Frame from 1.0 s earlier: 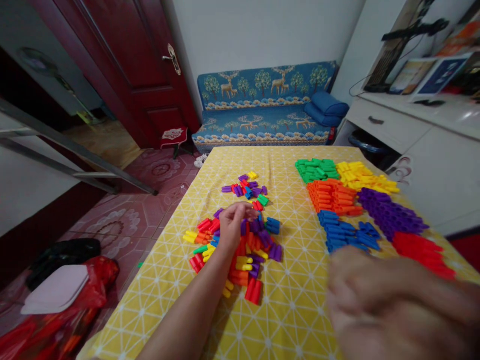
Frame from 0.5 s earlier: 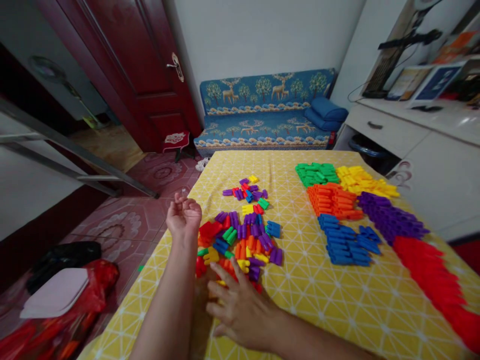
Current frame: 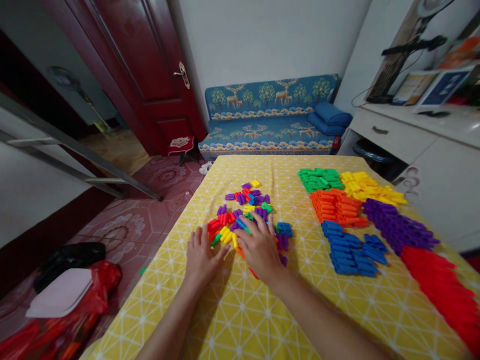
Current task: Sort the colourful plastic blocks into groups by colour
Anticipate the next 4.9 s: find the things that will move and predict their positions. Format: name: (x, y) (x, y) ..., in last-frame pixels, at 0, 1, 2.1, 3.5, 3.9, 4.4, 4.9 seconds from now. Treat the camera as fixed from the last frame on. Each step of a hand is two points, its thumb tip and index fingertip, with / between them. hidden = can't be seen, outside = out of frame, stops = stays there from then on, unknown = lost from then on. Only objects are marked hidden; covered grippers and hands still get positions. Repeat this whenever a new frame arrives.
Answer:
yellow plastic block: hidden hidden (268, 227) (373, 185) (374, 186) hidden hidden
pile of mixed-colour plastic blocks: (244, 230) (255, 231) (250, 224) (250, 218) (250, 218) (250, 218) (244, 216)
left hand: (223, 243)/(209, 224) (261, 209)/(271, 205) (260, 236)/(261, 234) (283, 262)/(287, 251) (284, 262)/(287, 250) (274, 254)/(281, 248) (255, 240)/(261, 243)
right hand: (241, 237)/(237, 232) (282, 225)/(281, 215) (268, 234)/(270, 218) (373, 197)/(368, 182) (373, 193)/(369, 185) (300, 186)/(294, 180) (250, 189)/(251, 185)

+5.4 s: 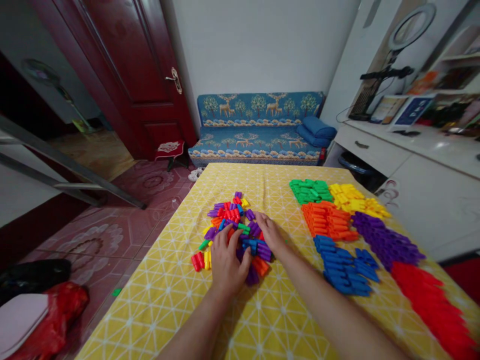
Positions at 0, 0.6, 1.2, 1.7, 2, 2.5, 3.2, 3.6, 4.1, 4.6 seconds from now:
purple plastic block: hidden hidden hidden (264, 247) (265, 247) (269, 245) (265, 252) (296, 289) (299, 297) (392, 237)
pile of mixed-colour plastic blocks: (234, 238) (232, 251) stops
left hand: (246, 247)/(243, 231) (235, 242)/(238, 229) (248, 236)/(248, 231) (252, 248)/(258, 241) (244, 239)/(246, 236) (246, 239)/(247, 248) (244, 242)/(250, 240) stops
right hand: (257, 214)/(250, 213) (274, 241)/(276, 229) (262, 250)/(261, 232) (260, 251)/(258, 237) (263, 249)/(260, 241) (265, 246)/(264, 238) (261, 255)/(258, 243) (293, 276)/(291, 277) (304, 309)/(291, 288) (382, 236)/(390, 230)

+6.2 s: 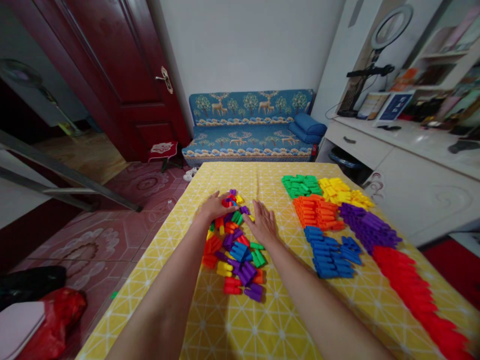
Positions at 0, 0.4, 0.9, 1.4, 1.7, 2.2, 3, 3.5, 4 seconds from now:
red plastic block: hidden hidden hidden (239, 246) (240, 248) (241, 244) (250, 255) (384, 273) (421, 289)
pile of mixed-colour plastic blocks: (231, 244) (230, 248) (225, 253) stops
left hand: (235, 208)/(227, 195) (240, 222)/(242, 212) (242, 256)/(247, 242) (237, 242)/(236, 232) (243, 248)/(241, 238) (240, 251)/(240, 247) (243, 256)/(248, 247) (250, 263)/(257, 253) (249, 262)/(256, 254)
right hand: (245, 216)/(255, 201) (242, 221)/(244, 205) (249, 239)/(245, 229) (241, 256)/(243, 233) (246, 250)/(244, 245) (244, 252)/(245, 245) (248, 260)/(249, 250) (371, 280)/(374, 259) (416, 296)/(411, 272)

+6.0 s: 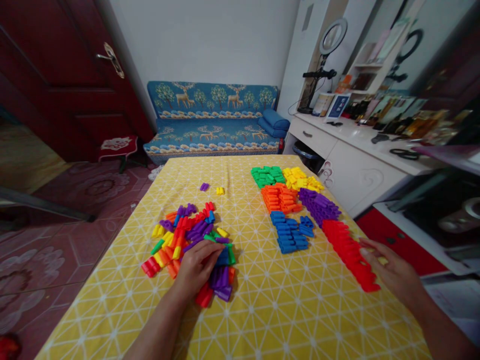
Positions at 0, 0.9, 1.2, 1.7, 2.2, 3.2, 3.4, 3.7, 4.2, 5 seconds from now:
red plastic block: hidden hidden hidden (210, 228) (213, 230) (323, 247) (377, 236) (358, 234) (352, 237) hidden
orange plastic block: hidden hidden (231, 235) (228, 235) (230, 230) (223, 236) stops
pile of mixed-colour plastic blocks: (192, 249) (190, 244) (192, 242) (187, 240) stops
left hand: (219, 252)/(226, 250) (197, 238)/(200, 231) (211, 246)/(210, 227) (212, 229)/(214, 224) (212, 226)/(215, 222) (219, 233)/(220, 235) (220, 233)/(220, 235) (219, 233)/(220, 235) (219, 233)/(220, 235) (216, 229)/(219, 227)
right hand: (366, 248)/(362, 242) (217, 232)/(214, 220) (234, 214)/(242, 201) (228, 236)/(227, 228) (234, 225)/(233, 222) (325, 247)/(327, 243) (381, 234)/(385, 233) (361, 234)/(365, 233) (353, 233)/(354, 233) (226, 232)/(222, 232)

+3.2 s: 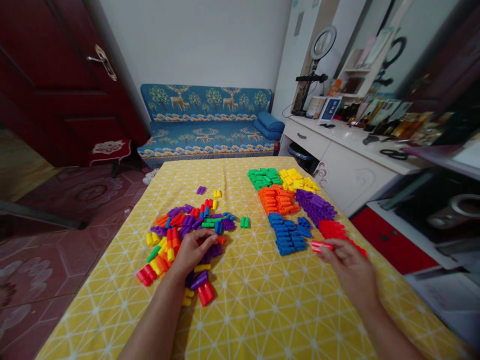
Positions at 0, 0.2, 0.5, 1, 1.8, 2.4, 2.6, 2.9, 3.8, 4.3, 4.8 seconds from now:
red plastic block: (320, 247) (372, 234) (353, 232) (348, 236) hidden hidden hidden hidden hidden hidden hidden
orange plastic block: (221, 240) (221, 240) (221, 240) (221, 239) (218, 239) (223, 235) (221, 235) (225, 239) (280, 187) (281, 189) hidden
left hand: (217, 236)/(218, 239) (218, 237)/(218, 239) (217, 236)/(218, 239) (217, 237)/(218, 238) (214, 233)/(217, 231) (219, 241)/(221, 230) (223, 245)/(222, 228) (221, 242)/(219, 240) (216, 238)/(217, 239) stops
right hand: (323, 247)/(324, 243) (376, 232)/(379, 231) (356, 232)/(360, 231) (348, 232)/(350, 232) (225, 236)/(220, 235) (222, 238)/(223, 228) (224, 236)/(223, 229) (216, 244)/(216, 231) (276, 191)/(275, 184) (276, 185)/(275, 182) (294, 173)/(283, 176)

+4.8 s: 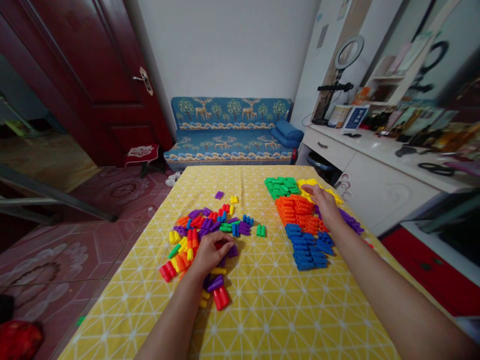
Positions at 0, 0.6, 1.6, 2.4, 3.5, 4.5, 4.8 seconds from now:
purple plastic block: hidden hidden (235, 244) (234, 241) (353, 224) hidden hidden
left hand: (232, 243)/(233, 244) (213, 227)/(208, 213) (242, 255)/(238, 230) (224, 241)/(229, 238) (222, 239)/(227, 237) (221, 239)/(226, 236) (218, 235)/(223, 234)
right hand: (316, 185)/(303, 187) (247, 231)/(250, 218) (239, 232)/(242, 225) (232, 246)/(231, 237) (351, 232)/(350, 217) (303, 237)/(300, 229) (241, 249)/(245, 226)

